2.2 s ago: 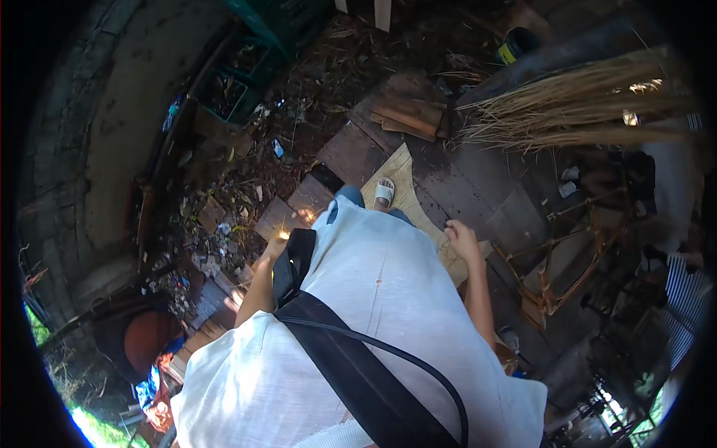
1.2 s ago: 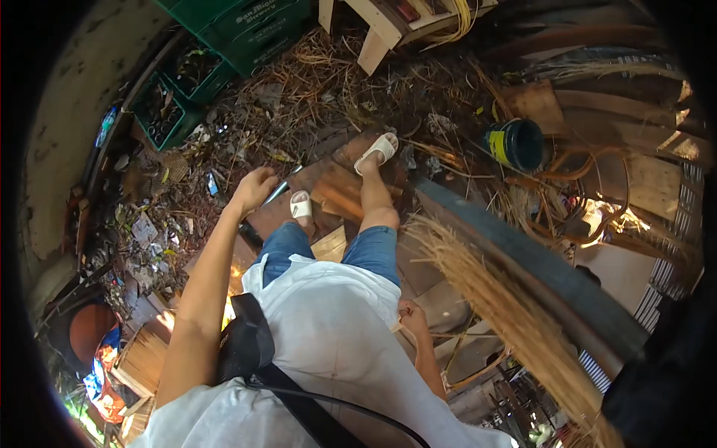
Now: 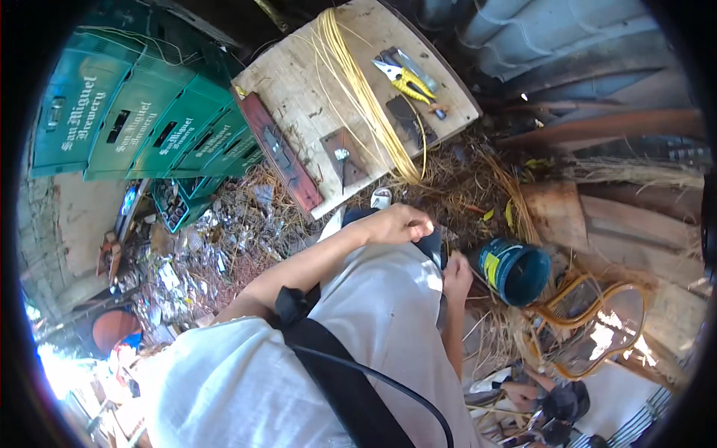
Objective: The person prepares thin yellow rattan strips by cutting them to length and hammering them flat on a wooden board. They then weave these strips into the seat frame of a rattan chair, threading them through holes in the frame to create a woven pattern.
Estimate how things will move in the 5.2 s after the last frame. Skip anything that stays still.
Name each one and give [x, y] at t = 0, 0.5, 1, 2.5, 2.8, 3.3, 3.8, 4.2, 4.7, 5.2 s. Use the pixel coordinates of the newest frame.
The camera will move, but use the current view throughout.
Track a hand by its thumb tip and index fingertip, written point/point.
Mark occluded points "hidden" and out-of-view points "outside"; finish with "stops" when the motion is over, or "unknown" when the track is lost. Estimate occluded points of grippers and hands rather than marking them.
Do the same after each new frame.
dark metal hammer: [414, 84] [407, 77] [392, 66] [415, 237] [393, 235] [365, 214] [370, 218] [373, 219] [369, 222] [357, 228]
left hand: [426, 231]/[422, 230] [358, 256]/[359, 261] [351, 244]/[353, 243] [341, 158]/[346, 154] [348, 155]/[343, 152] stops
right hand: [452, 261]/[453, 256] [400, 68]/[405, 68] [386, 69]/[394, 62] [425, 210]/[422, 202] [396, 225]/[392, 222] [368, 210]/[385, 201] [372, 212]/[388, 203] [375, 212]/[391, 202] [374, 214]/[391, 206] [364, 219]/[363, 212]

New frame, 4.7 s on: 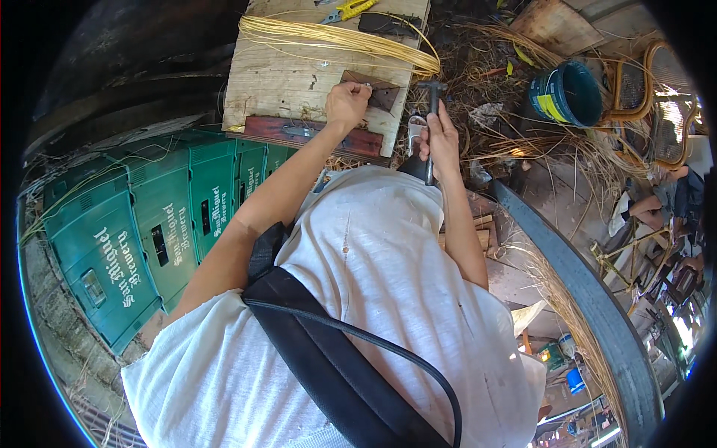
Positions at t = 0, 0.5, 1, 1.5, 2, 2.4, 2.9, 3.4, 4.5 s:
dark metal hammer: [432, 125] [427, 138] [421, 162] [384, 159] [378, 160] [387, 162] [376, 153] [428, 140] [436, 72]
right hand: [431, 116]/[437, 101] [426, 127]/[420, 124] [429, 142]/[420, 145] [393, 145]/[387, 148] [391, 146]/[385, 147] [400, 149]/[392, 151] [388, 141]/[381, 143] [431, 126]/[437, 116] [442, 89]/[446, 70]

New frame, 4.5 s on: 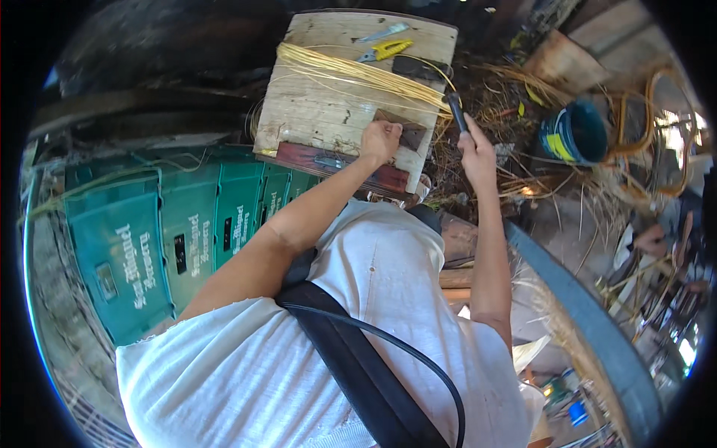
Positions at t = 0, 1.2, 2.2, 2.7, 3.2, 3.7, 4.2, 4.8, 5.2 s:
dark metal hammer: [458, 116] [421, 40] stops
single thin yellow rattan strip: hidden hidden [412, 119] [299, 99] [472, 106] [397, 126] [391, 139] [410, 160] [401, 130]
left hand: [399, 126]/[395, 133] [378, 99]/[387, 99] [443, 134]/[452, 136] [108, 108]/[106, 84] unknown
right hand: [464, 132]/[467, 115] [458, 130]/[459, 115] [413, 90]/[407, 90] [463, 118]/[453, 120] [494, 128]/[492, 130] [402, 131]/[403, 131] [410, 133]/[402, 124] [422, 100]/[415, 94] [417, 137]/[417, 140]

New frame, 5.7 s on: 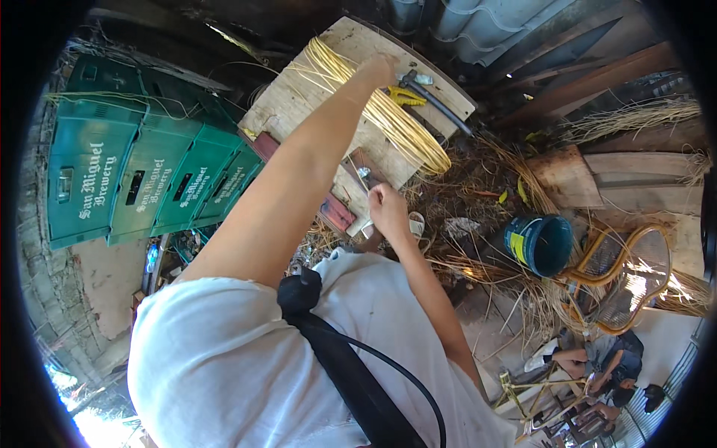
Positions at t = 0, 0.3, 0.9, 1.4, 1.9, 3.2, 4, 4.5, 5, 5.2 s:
small knife with pale blue handle: [418, 78] [418, 78] [411, 77] [384, 118] [349, 175] hidden hidden hidden hidden hidden
single thin yellow rattan strip: [361, 177] [362, 179] [364, 174] [368, 174] [374, 176] [367, 166] [405, 209] [406, 208] [360, 162] [368, 172]
left hand: [392, 74]/[394, 64] [386, 82]/[387, 75] [391, 72]/[388, 70] [302, 17]/[315, 28] [358, 176]/[350, 174] [366, 181]/[358, 179] [366, 187]/[360, 184] stops
right hand: [374, 192]/[375, 192] [376, 195]/[378, 197] [377, 188]/[383, 192] [382, 193]/[389, 194] [387, 192]/[394, 194] [388, 195]/[388, 198] [427, 231]/[427, 213] [479, 296]/[478, 298] [384, 192]/[387, 192] [401, 205]/[401, 204]

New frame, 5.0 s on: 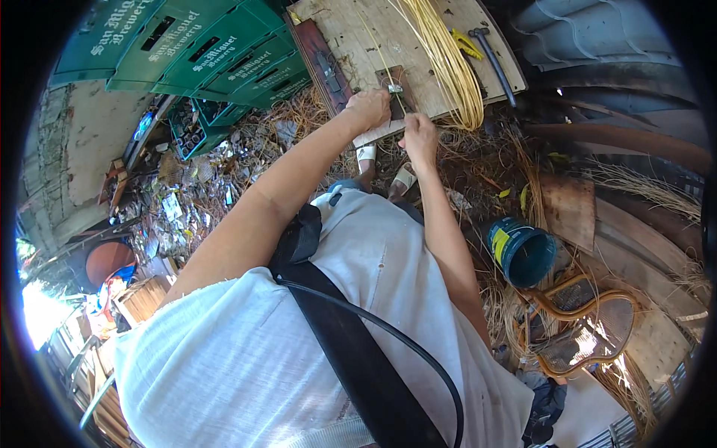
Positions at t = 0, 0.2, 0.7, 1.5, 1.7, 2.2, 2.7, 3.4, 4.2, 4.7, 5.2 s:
small knife with pale blue handle: hidden hidden hidden [253, 179] [232, 187] [192, 209] [207, 282] [233, 299] [217, 338] [224, 397] [238, 425]
single thin yellow rattan strip: [392, 84] [396, 96] [353, 112] [269, 153] [239, 162] [191, 190] [216, 227] [210, 233] [222, 345] [211, 383] [226, 420]
left hand: [385, 107]/[380, 103] [382, 107]/[378, 104] [382, 108]/[375, 107] [249, 156]/[253, 147] [222, 167]/[226, 158] [180, 195]/[186, 192] [194, 279]/[198, 278] [224, 303]/[228, 301] [212, 341]/[214, 337] [221, 398]/[221, 395] [235, 426]/[236, 424]
right hand: [403, 121]/[405, 124] [415, 140]/[415, 141] [477, 272]/[476, 277] [342, 156]/[345, 160] [310, 151]/[312, 152] [230, 155]/[236, 159] [221, 142]/[227, 136] [193, 118]/[194, 112] [201, 320]/[205, 319] [184, 359]/[185, 358] [201, 409]/[203, 409]

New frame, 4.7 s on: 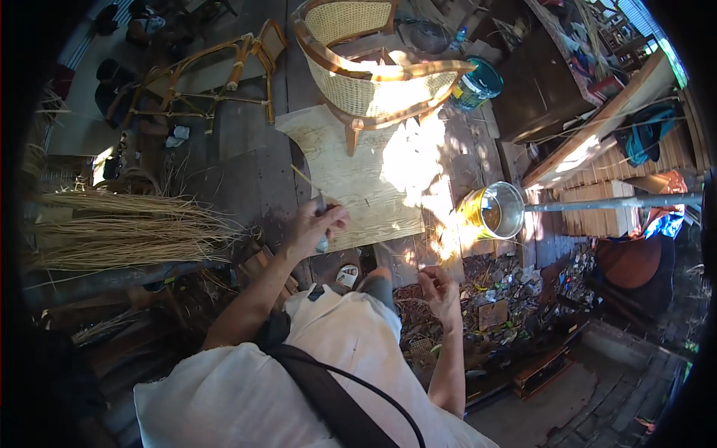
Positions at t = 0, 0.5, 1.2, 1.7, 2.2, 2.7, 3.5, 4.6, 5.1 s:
small knife with pale blue handle: [322, 222] [359, 85] [351, 67] [332, 114] [333, 107] [332, 107] [324, 120] [324, 117] [330, 101]
single thin yellow rattan strip: [364, 235] [410, 82] [397, 54] [370, 91] [372, 92] [375, 90] [375, 95] [374, 95] [375, 89]
left hand: [340, 208]/[343, 212] [376, 75]/[376, 78] [355, 58]/[354, 62] [334, 110]/[333, 114] [339, 100]/[332, 108] [337, 100]/[330, 106] [331, 114]/[328, 121] [331, 111]/[328, 119] [335, 95]/[334, 99]
right hand: [423, 277]/[423, 276] [493, 99]/[488, 99] [434, 37]/[435, 38] [402, 74]/[402, 75] [403, 80]/[406, 81] [410, 77]/[414, 78] [409, 80]/[412, 81] [408, 81]/[411, 82] [414, 83]/[415, 84]

